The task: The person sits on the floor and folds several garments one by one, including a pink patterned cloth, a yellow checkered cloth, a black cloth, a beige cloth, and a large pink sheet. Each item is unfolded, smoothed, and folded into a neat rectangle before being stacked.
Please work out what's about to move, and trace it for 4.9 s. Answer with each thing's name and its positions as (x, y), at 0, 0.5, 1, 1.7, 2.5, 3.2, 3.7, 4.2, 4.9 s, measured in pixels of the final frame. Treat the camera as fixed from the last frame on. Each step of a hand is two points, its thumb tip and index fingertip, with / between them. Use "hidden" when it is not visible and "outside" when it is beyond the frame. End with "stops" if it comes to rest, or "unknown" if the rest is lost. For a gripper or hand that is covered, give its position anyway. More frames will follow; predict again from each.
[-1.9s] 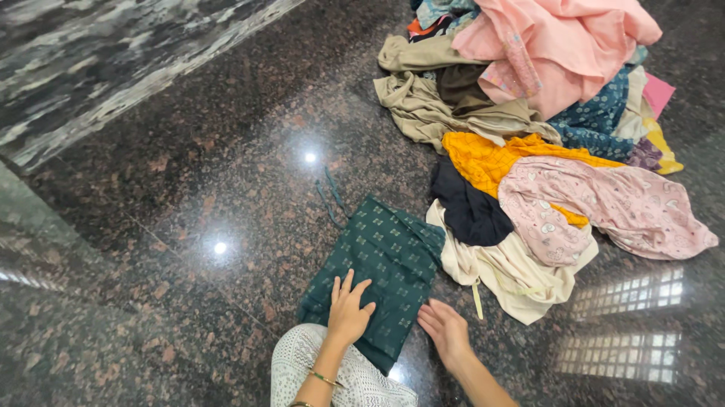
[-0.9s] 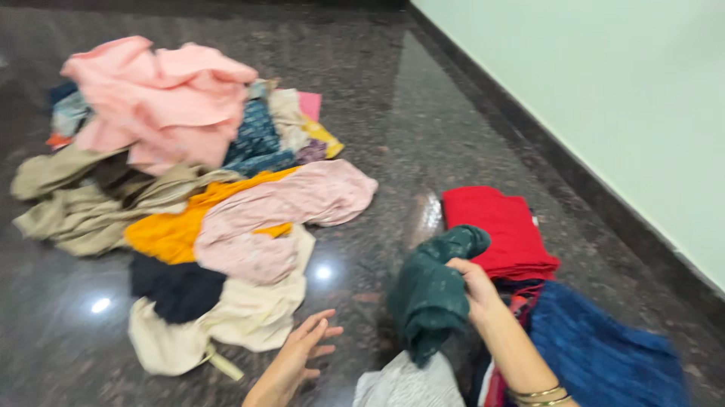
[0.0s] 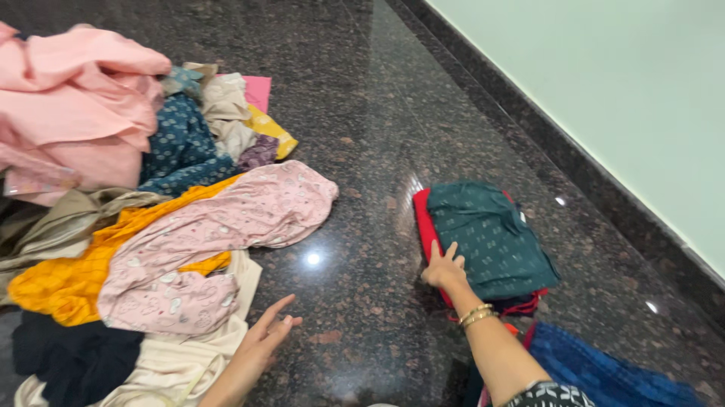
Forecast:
pink heart-print pants: (210, 226) (210, 226) (219, 230) (171, 256) outside outside outside outside outside
left hand: (288, 318)/(292, 300) outside/(120, 394) outside outside outside outside outside outside outside
right hand: (422, 272)/(436, 239) (370, 321)/(361, 304) (196, 321)/(200, 318) (142, 397)/(132, 400) outside outside outside outside outside

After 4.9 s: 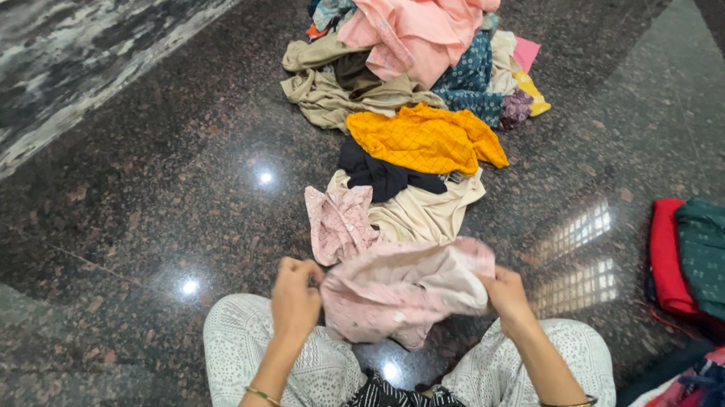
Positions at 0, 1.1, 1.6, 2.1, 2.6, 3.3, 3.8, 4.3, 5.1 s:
pink heart-print pants: (394, 288) (453, 99) outside outside outside outside hidden outside hidden
left hand: (309, 288)/(316, 280) outside unknown
right hand: (472, 270)/(467, 267) outside unknown

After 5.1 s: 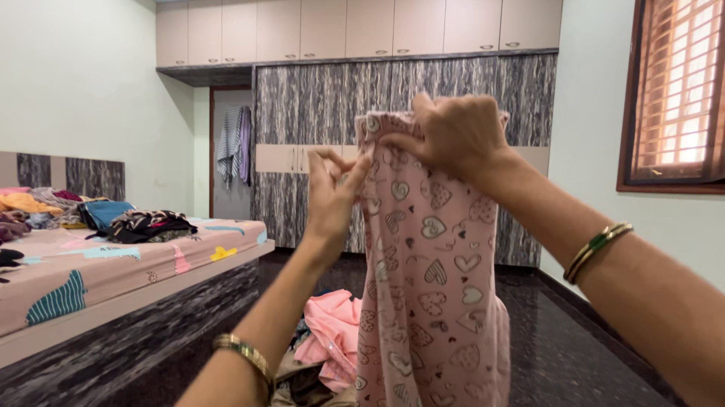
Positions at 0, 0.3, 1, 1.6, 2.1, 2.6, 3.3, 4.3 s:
pink heart-print pants: (433, 266) (445, 275) (436, 301) (443, 274) (455, 324) outside outside (423, 397)
left hand: (367, 164)/(349, 165) (388, 255)/(394, 282) (368, 259)/(391, 255) (383, 303)/(391, 307) (354, 272)/(367, 284) (325, 318)/(338, 324) (339, 301)/(355, 305) (336, 295)/(342, 309)
right hand: (386, 144)/(439, 135) (397, 150)/(446, 137) (396, 177)/(412, 168) (411, 143)/(437, 118) (524, 234)/(513, 232) outside/(460, 397) (500, 368)/(495, 348) (511, 286)/(500, 289)

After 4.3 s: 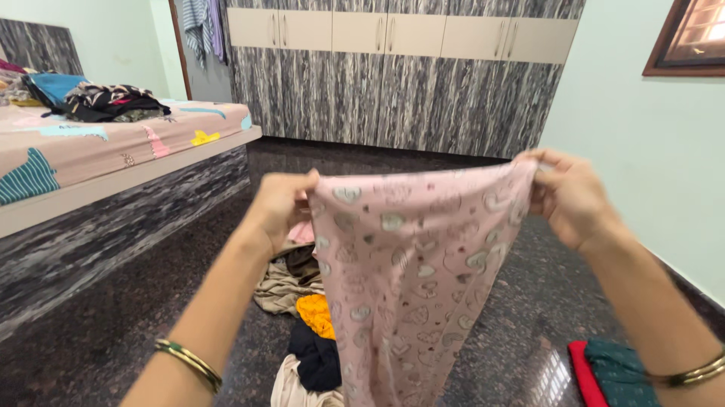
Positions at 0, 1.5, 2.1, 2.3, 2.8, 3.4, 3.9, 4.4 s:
pink heart-print pants: (413, 271) (449, 301) (427, 329) (423, 322) (425, 338) (377, 342) (360, 395) (354, 405)
left hand: (320, 168)/(327, 185) (381, 221)/(363, 180) (373, 229)/(362, 201) (358, 214)/(340, 181) (378, 245)/(382, 243) (351, 266)/(362, 255) (358, 314)/(372, 303) (366, 322)/(373, 314)
right hand: (527, 160)/(513, 163) (504, 232)/(487, 221) (466, 236)/(452, 235) (473, 238)/(458, 228) (472, 245)/(465, 245) (446, 280)/(443, 285) (384, 343)/(379, 346) (368, 346)/(356, 351)

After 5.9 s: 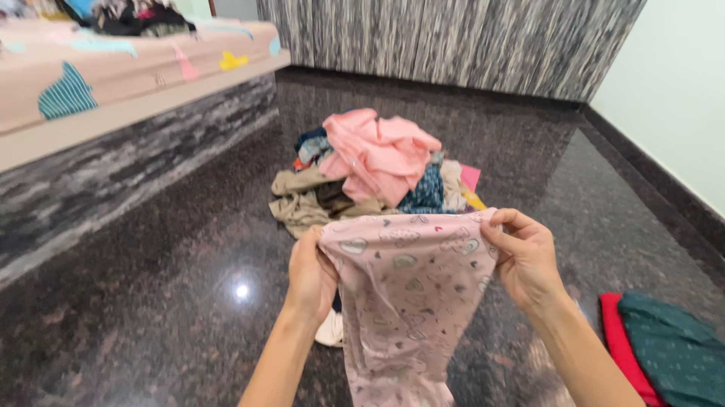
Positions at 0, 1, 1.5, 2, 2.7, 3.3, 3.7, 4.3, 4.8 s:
pink heart-print pants: (406, 294) (411, 251) (385, 277) (368, 183) (466, 394) (460, 366) (420, 388) (417, 372) (418, 374)
left hand: (325, 229)/(345, 225) (401, 169)/(394, 129) (341, 220)/(344, 196) (300, 226)/(302, 199) (353, 398)/(327, 376) (321, 349)/(310, 337) (350, 376)/(348, 359) outside/(406, 406) outside
right hand: (483, 225)/(484, 221) (455, 166)/(482, 129) (368, 169)/(360, 169) (438, 110)/(404, 107) (564, 347)/(548, 348) (580, 328)/(560, 326) (531, 368)/(529, 372) (435, 403)/(431, 390) (462, 396)/(453, 384)

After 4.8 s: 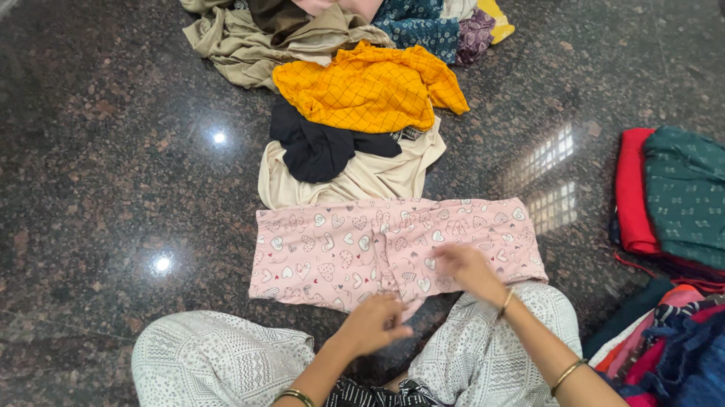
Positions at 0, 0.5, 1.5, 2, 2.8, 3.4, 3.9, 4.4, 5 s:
pink heart-print pants: (397, 251) (390, 255) (331, 262) (349, 278) outside outside outside outside outside
left hand: (407, 335)/(393, 327) (302, 252)/(310, 251) (265, 272)/(249, 250) (283, 235)/(356, 228) (703, 238)/outside outside outside/(722, 342) outside (557, 306)/(559, 264)
right hand: (445, 267)/(436, 254) (505, 217)/(498, 207) (373, 258)/(375, 251) (387, 316)/(352, 299) outside outside outside outside (699, 361)/outside

